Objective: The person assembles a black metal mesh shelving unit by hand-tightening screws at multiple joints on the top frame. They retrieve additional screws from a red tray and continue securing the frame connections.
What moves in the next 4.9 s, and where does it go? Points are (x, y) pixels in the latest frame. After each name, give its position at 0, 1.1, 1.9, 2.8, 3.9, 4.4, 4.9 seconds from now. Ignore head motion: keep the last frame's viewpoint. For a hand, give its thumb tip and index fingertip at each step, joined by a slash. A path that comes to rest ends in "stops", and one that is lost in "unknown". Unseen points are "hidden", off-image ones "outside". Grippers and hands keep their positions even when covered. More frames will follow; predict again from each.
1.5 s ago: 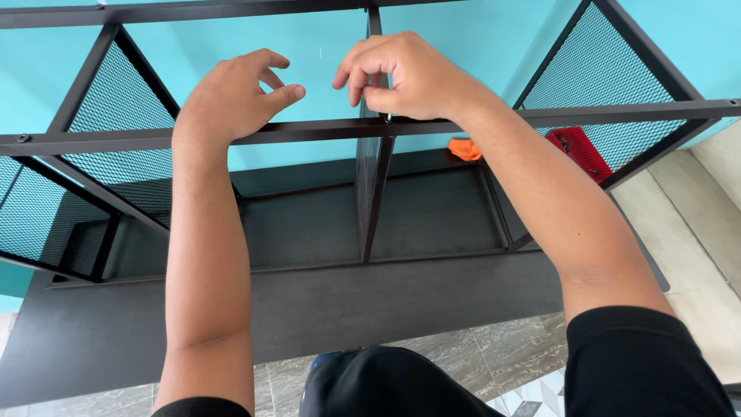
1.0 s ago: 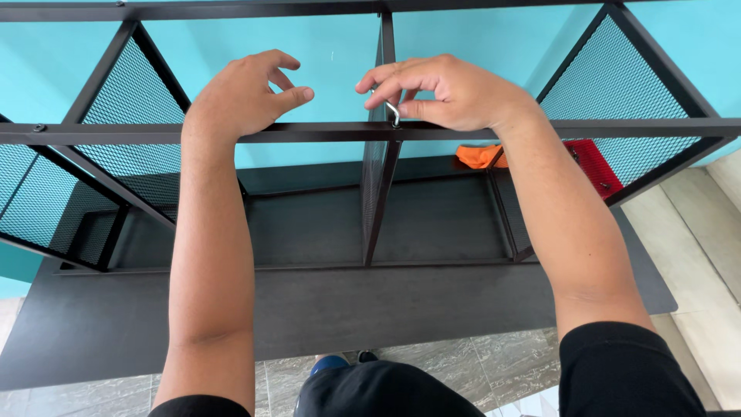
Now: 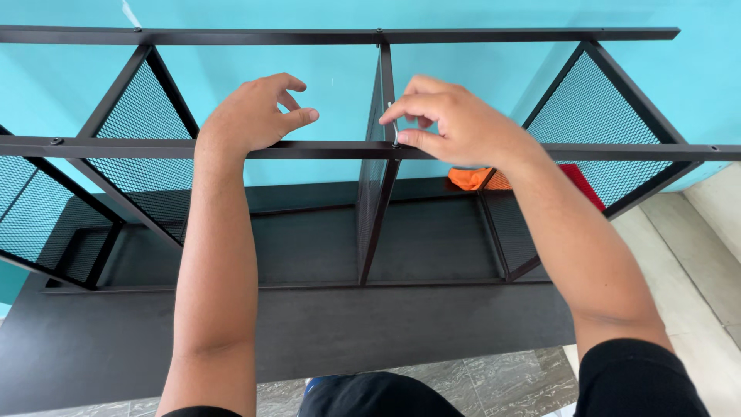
silver hex key: (394, 123) (425, 106) (468, 113) (458, 129) hidden hidden (415, 19)
small black screw: (380, 31) (380, 31) (380, 31) (380, 31) hidden (395, 29) (392, 16)
left hand: (315, 116)/(297, 89) (312, 117)/(294, 91) (205, 57)/(171, 5) (340, 3)/outside (388, 47)/(389, 41) (396, 31)/(390, 29) (396, 5)/(386, 12)
right hand: (399, 138)/(383, 125) (404, 106)/(390, 95) (440, 103)/(420, 106) (432, 118)/(414, 120) outside (422, 22)/(404, 25) (398, 30)/(396, 27)

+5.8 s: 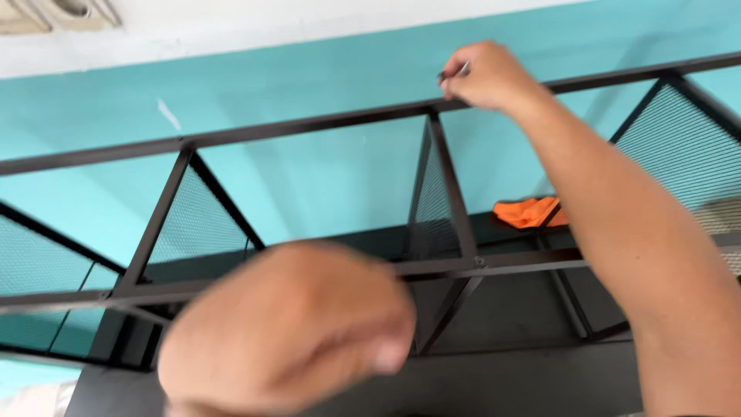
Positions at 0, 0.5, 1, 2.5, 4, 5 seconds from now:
silver hex key: (462, 70) (444, 65) (440, 74) (423, 94) stops
small black screw: (441, 79) (428, 88) (425, 93) (407, 104) (409, 107) (414, 108)
left hand: (387, 350)/(369, 350) (352, 158)/(379, 149) (342, 124)/(419, 118) (396, 101)/(416, 120) (395, 101)/(420, 115) (397, 126)/(422, 126)
right hand: (440, 88)/(439, 83) (429, 79)/(426, 74) (424, 85)/(425, 80) (411, 103)/(415, 100) (412, 100)/(418, 101) (415, 101)/(421, 102)

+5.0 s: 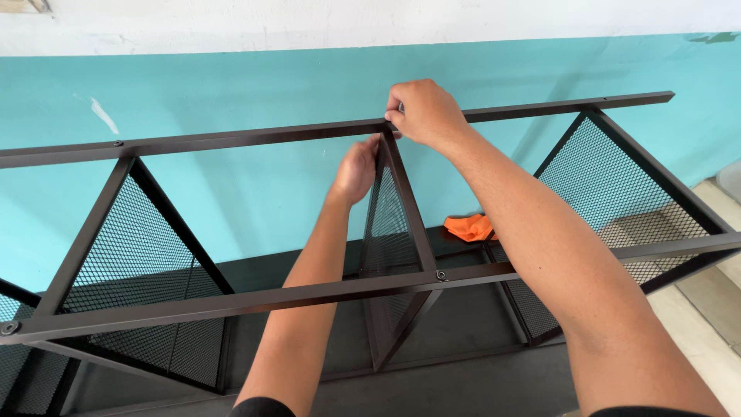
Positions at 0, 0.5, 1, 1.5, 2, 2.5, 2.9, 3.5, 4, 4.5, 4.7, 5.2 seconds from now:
left hand: (373, 139)/(397, 140) (380, 151)/(391, 170) (378, 151)/(390, 169) (378, 152)/(393, 165) (377, 152)/(393, 163) (378, 151)/(391, 167) (376, 152)/(388, 168) (374, 155)/(389, 166) (373, 154)/(387, 169) (373, 155)/(389, 167) (373, 155)/(390, 166) (372, 145)/(394, 144)

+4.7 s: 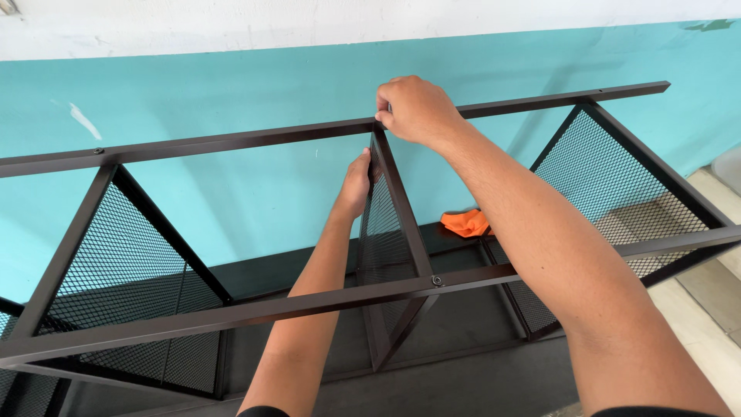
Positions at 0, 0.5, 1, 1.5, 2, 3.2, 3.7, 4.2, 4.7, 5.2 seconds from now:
left hand: (366, 150)/(383, 161) (364, 140)/(386, 138) (374, 134)/(387, 131) (372, 134)/(391, 133) (372, 135)/(391, 133) (360, 110)/(388, 136) (363, 112)/(387, 135) (360, 112)/(385, 139) (361, 110)/(385, 132) (366, 110)/(378, 120)

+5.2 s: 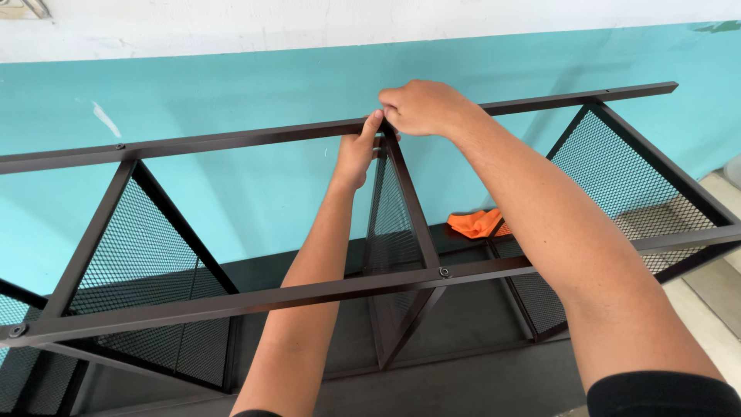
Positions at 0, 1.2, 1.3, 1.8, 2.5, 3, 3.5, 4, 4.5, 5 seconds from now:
silver hex key: hidden (394, 104) (395, 102) (397, 94) (388, 103) (389, 103) (388, 103) (404, 80) (394, 95) (390, 93)
right hand: (391, 109)/(397, 115) (389, 110)/(394, 113) (387, 109)/(395, 114) (394, 78)/(398, 86) (394, 99)/(389, 101) (393, 99)/(393, 103) (391, 99)/(392, 103) (400, 78)/(390, 73) (392, 89)/(387, 82) (388, 91)/(384, 84)

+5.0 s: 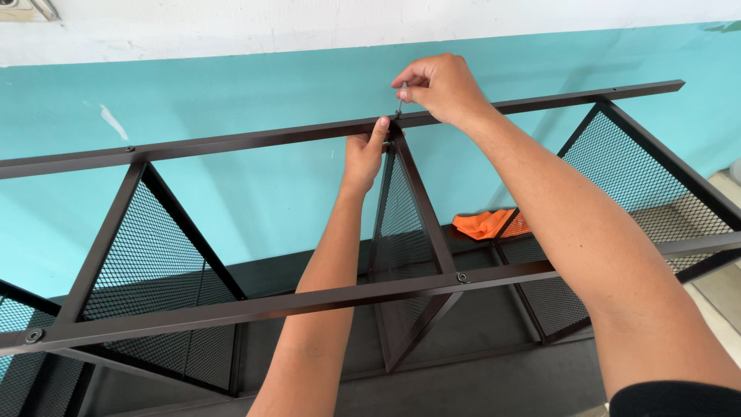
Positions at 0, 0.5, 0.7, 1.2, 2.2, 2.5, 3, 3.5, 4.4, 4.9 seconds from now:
left hand: (384, 118)/(392, 124) (384, 120)/(392, 125) (385, 119)/(393, 126) (386, 118)/(392, 122) (387, 119)/(393, 122) (386, 119)/(394, 125) (382, 118)/(393, 127) (401, 369)/(408, 350) (293, 145)/(294, 136) (294, 135)/(293, 130)
right hand: (401, 93)/(396, 86) (403, 96)/(401, 92) (401, 94)/(401, 92) (393, 94)/(404, 96) (396, 103)/(401, 100) (391, 105)/(407, 105) (399, 103)/(396, 97) (396, 98)/(400, 100) (409, 99)/(402, 96) (415, 101)/(410, 100)

